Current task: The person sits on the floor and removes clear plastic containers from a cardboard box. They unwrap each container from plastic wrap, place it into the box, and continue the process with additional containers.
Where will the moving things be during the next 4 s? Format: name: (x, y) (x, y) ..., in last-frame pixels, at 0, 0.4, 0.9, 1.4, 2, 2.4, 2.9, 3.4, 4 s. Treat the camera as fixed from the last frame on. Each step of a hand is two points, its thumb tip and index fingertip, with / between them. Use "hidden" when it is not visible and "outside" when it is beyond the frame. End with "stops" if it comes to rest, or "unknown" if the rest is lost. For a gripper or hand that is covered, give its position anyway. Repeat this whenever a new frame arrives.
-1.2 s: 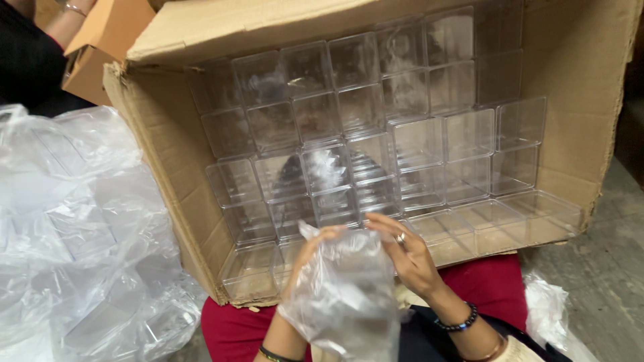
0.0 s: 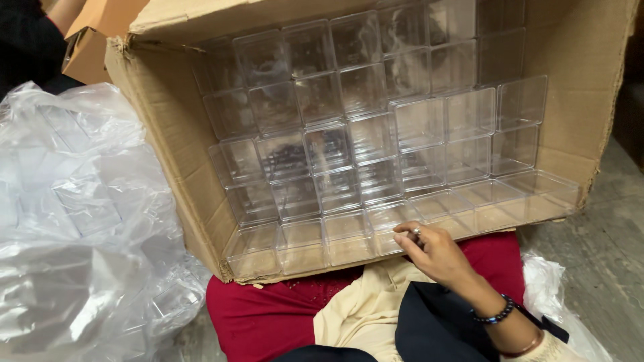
bunch of clear plastic bags: hidden (160, 300) (327, 291) outside (233, 348) (248, 345) (242, 356) (269, 298) (268, 314)
clear plastic container: (252, 251) (252, 251) (252, 251) (249, 250) (289, 205) (341, 193) (338, 199) stops
clear plastic container: (301, 246) (301, 246) (301, 246) (301, 246) (301, 246) (301, 246) (296, 254) (398, 176) (383, 190)
left hand: (91, 268)/(85, 268) (138, 275)/(138, 260) (317, 271)/(316, 270) (199, 354)/outside (232, 308)/(232, 309) (254, 301)/(253, 298) (250, 309)/(254, 309) (302, 234)/(299, 233) (309, 249)/(312, 241)
right hand: (397, 237)/(396, 231) (386, 239)/(382, 228) (355, 259)/(351, 256) (269, 282)/(259, 241) (304, 233)/(300, 195) (333, 228)/(331, 200) (299, 282)/(282, 240) (388, 208)/(388, 177) (399, 231)/(407, 195)

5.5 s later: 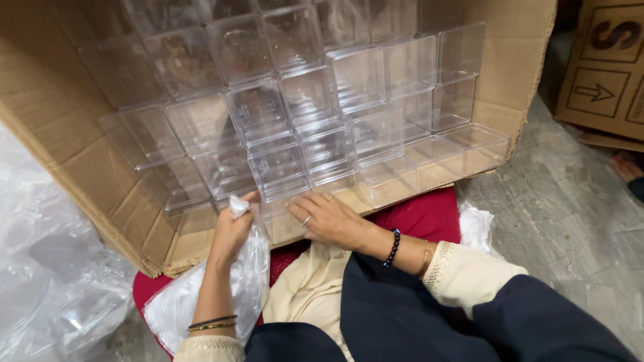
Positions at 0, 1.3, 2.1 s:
bunch of clear plastic bags: (216, 287) (228, 275) (236, 260)
clear plastic container: (288, 215) (421, 124) (421, 124)
clear plastic container: (387, 179) (385, 183) (476, 92)
right hand: (307, 240)/(286, 206) (390, 213)/(380, 175) (473, 123)/(491, 96)

